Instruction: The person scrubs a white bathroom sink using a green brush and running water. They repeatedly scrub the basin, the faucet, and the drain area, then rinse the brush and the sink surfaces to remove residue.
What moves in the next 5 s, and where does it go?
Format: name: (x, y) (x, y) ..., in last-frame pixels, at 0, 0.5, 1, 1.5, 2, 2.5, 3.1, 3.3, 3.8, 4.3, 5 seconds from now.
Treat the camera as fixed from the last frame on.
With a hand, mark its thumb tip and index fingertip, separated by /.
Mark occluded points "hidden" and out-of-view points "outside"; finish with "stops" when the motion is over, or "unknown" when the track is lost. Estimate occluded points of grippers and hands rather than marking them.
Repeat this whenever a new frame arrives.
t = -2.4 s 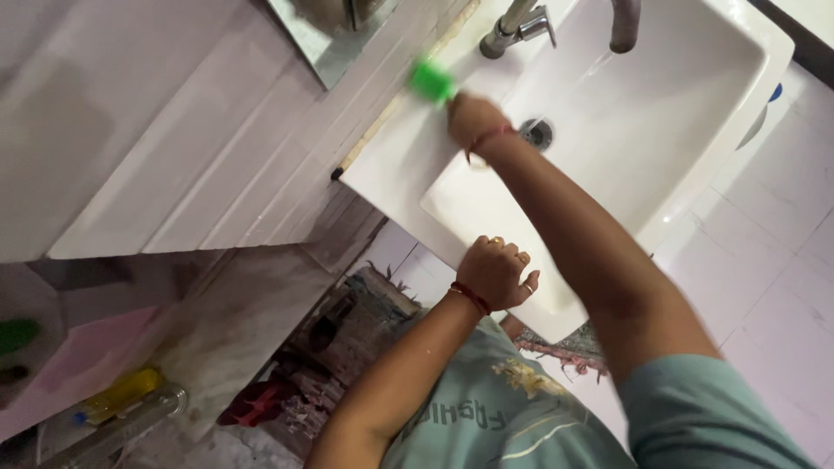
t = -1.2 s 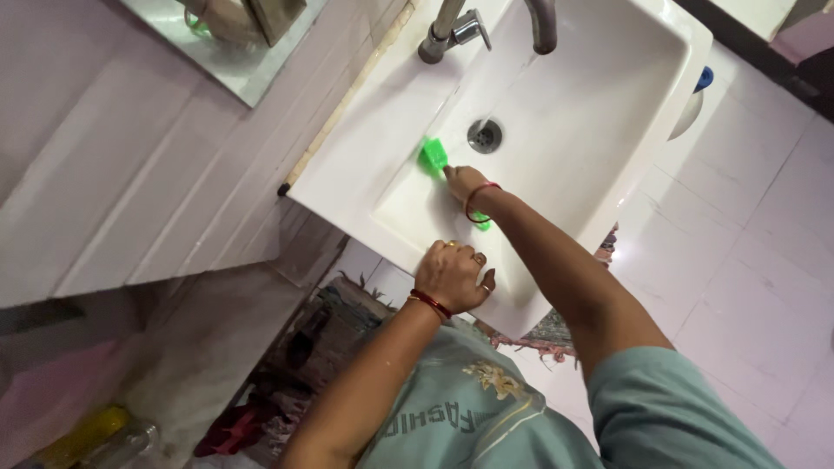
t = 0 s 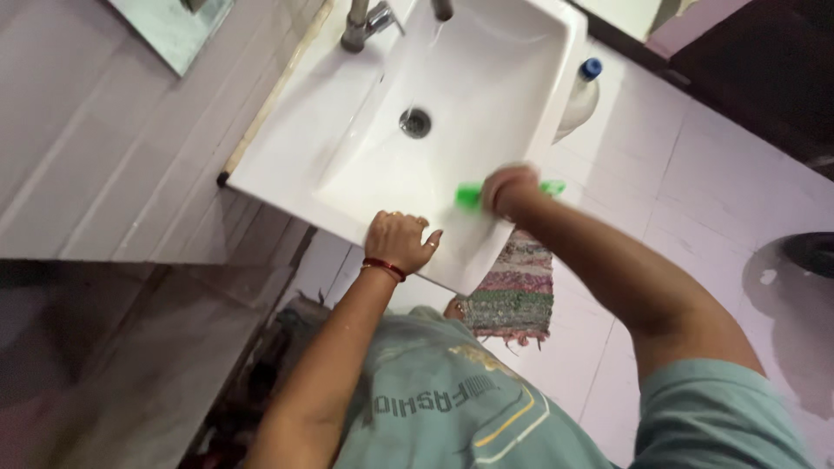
green scrub brush: (498, 194) (522, 214) (568, 134) (596, 86) (605, 96) (602, 18) outside outside outside outside outside
left hand: (440, 231)/(426, 227) (437, 230)/(425, 239) (503, 223)/(475, 185) (507, 214)/(479, 177) (519, 205)/(481, 178) (555, 136)/(517, 105) (564, 147)/(524, 107) (575, 141)/(529, 105) (599, 120)/(539, 114) (605, 111)/(542, 111) (612, 110)/(550, 111)
right hand: (493, 217)/(503, 210) (525, 207)/(542, 210) (563, 136)/(565, 154) (584, 96)/(583, 113) (598, 93)/(605, 110) (589, 17)/(599, 29) outside outside outside outside outside

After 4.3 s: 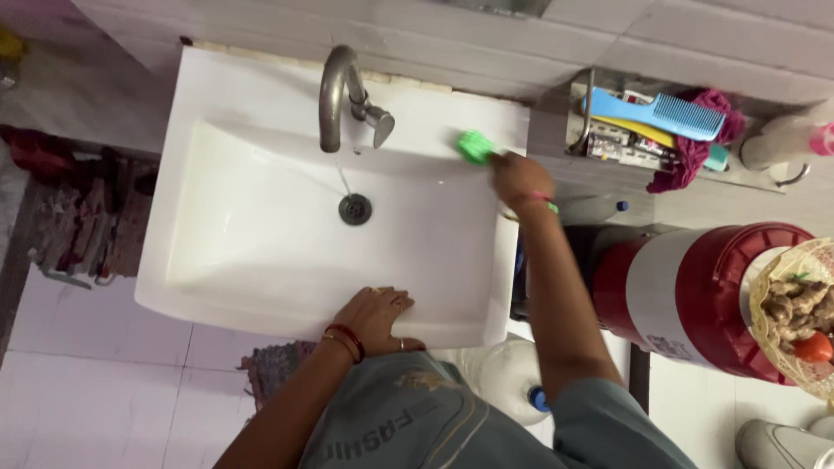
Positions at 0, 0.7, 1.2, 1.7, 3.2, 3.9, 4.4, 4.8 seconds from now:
green scrub brush: (498, 163) (446, 146) (468, 133) (471, 128) (347, 250) (356, 254) (365, 188) (403, 115)
left hand: (421, 350)/(406, 301) (424, 354)/(408, 308) (427, 353)/(411, 306) (425, 336)/(406, 305) (332, 211)/(324, 200) (341, 212)/(335, 208) (355, 159)/(359, 159) (343, 223)/(330, 209)
right hand: (487, 160)/(483, 161) (455, 145)/(455, 149) (458, 123)/(463, 128) (456, 121)/(473, 131) (364, 150)/(357, 152) (370, 140)/(358, 138) (368, 192)/(379, 165) (414, 138)/(413, 123)

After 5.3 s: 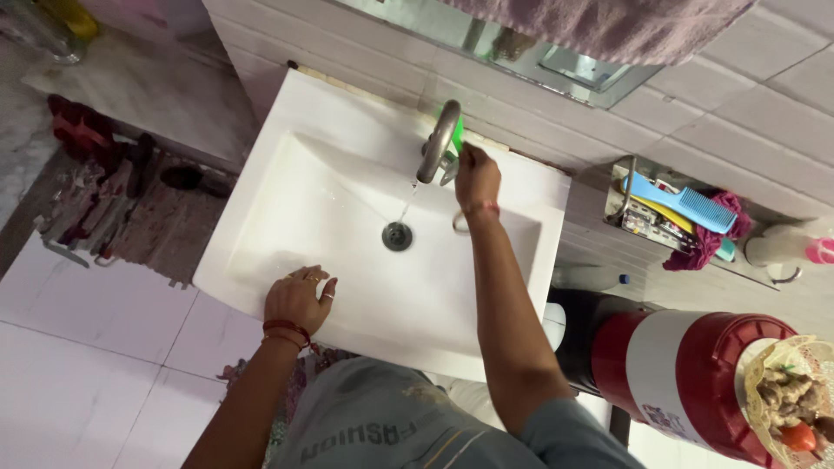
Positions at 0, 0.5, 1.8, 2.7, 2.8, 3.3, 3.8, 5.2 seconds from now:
green scrub brush: (460, 147) (459, 157) (456, 178) (365, 165) (375, 167) (382, 153) (439, 184) (474, 176)
curved metal faucet spout: (446, 124) (446, 124) (487, 130) (470, 103) stops
left hand: (330, 282)/(322, 278) (328, 279)/(322, 279) (338, 299)/(328, 297) (402, 223)/(411, 209) (371, 221)/(373, 206) (388, 220)/(460, 236) (430, 203)/(453, 206) (307, 269)/(305, 264)
right hand: (465, 157)/(465, 151) (461, 159)/(460, 155) (459, 199)/(457, 180) (379, 187)/(382, 176) (378, 183)/(384, 174) (382, 170)/(390, 163) (444, 201)/(451, 194) (479, 186)/(472, 196)

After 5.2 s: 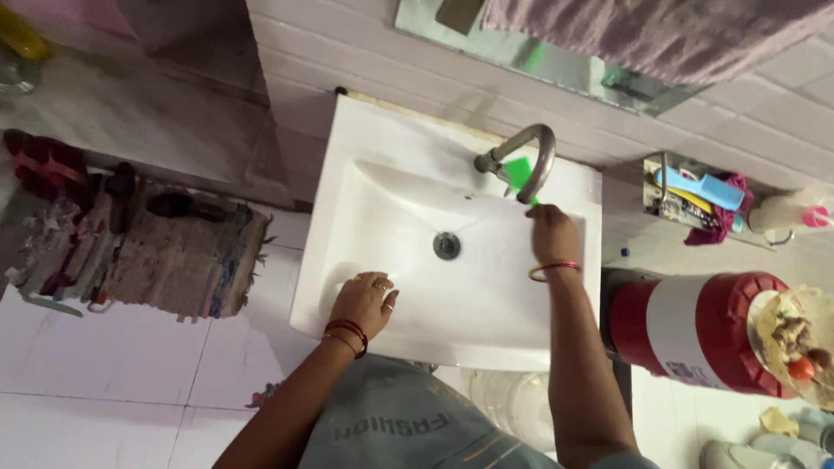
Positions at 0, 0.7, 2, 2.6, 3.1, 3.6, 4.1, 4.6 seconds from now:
green scrub brush: (530, 193) (522, 164) (477, 174) (483, 183) (457, 146) (470, 200) (442, 188) (438, 188)
right hand: (537, 203)/(528, 210) (533, 187)/(529, 200) (470, 185)/(469, 170) (479, 197)/(477, 183) (454, 160)/(453, 148) (474, 213)/(473, 198) (453, 208)/(451, 188) (457, 204)/(459, 200)

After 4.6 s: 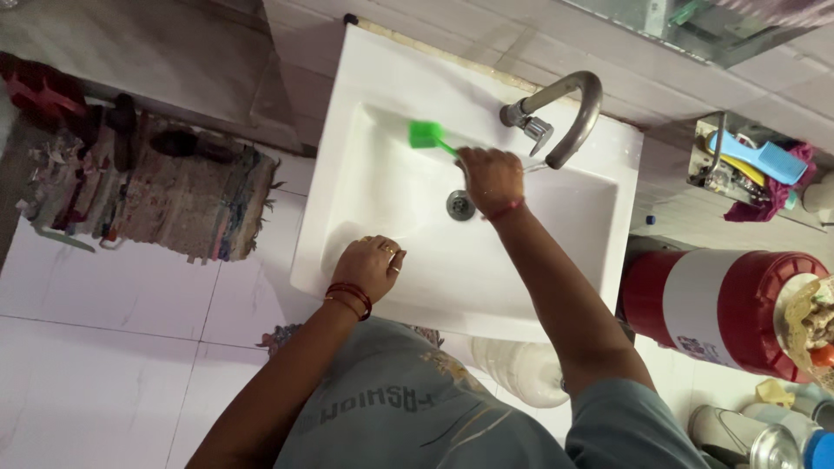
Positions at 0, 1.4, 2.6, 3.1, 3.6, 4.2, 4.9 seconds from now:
green scrub brush: (450, 149) (428, 154) (443, 150) (381, 203) (360, 220) (510, 198) (506, 286)
left hand: (401, 252)/(393, 255) (400, 249)/(392, 251) (403, 252)/(395, 257) (372, 240)/(355, 216) (347, 200)/(308, 158) (393, 283)/(372, 268) (460, 305)/(440, 277)
right hand: (470, 166)/(472, 162) (450, 164)/(449, 165) (457, 159)/(462, 161) (396, 202)/(399, 214) (379, 229)/(384, 235) (506, 205)/(508, 204) (524, 286)/(518, 286)

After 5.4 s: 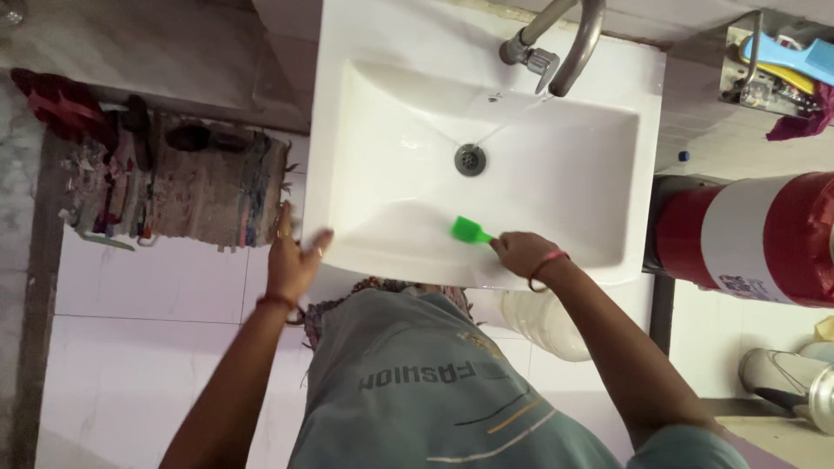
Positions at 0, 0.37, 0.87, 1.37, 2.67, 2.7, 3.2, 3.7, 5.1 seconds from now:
green scrub brush: (489, 240) (484, 148) (509, 236) (476, 143) stops
left hand: (335, 230)/(303, 198) (345, 94)/(316, 50) (503, 126)/(503, 130) (383, 254)/(374, 246) (268, 244)/(305, 216) (284, 247)/(323, 220) (346, 233)/(376, 234) (465, 289)/(462, 263) (444, 65)/(445, 25)
right hand: (499, 239)/(507, 247) (494, 154)/(499, 171) (517, 233)/(521, 239) (452, 214)/(444, 203) (523, 249)/(498, 235) (500, 246)/(477, 235) (476, 178)/(460, 185) (455, 201)/(450, 203) (516, 44)/(501, 36)

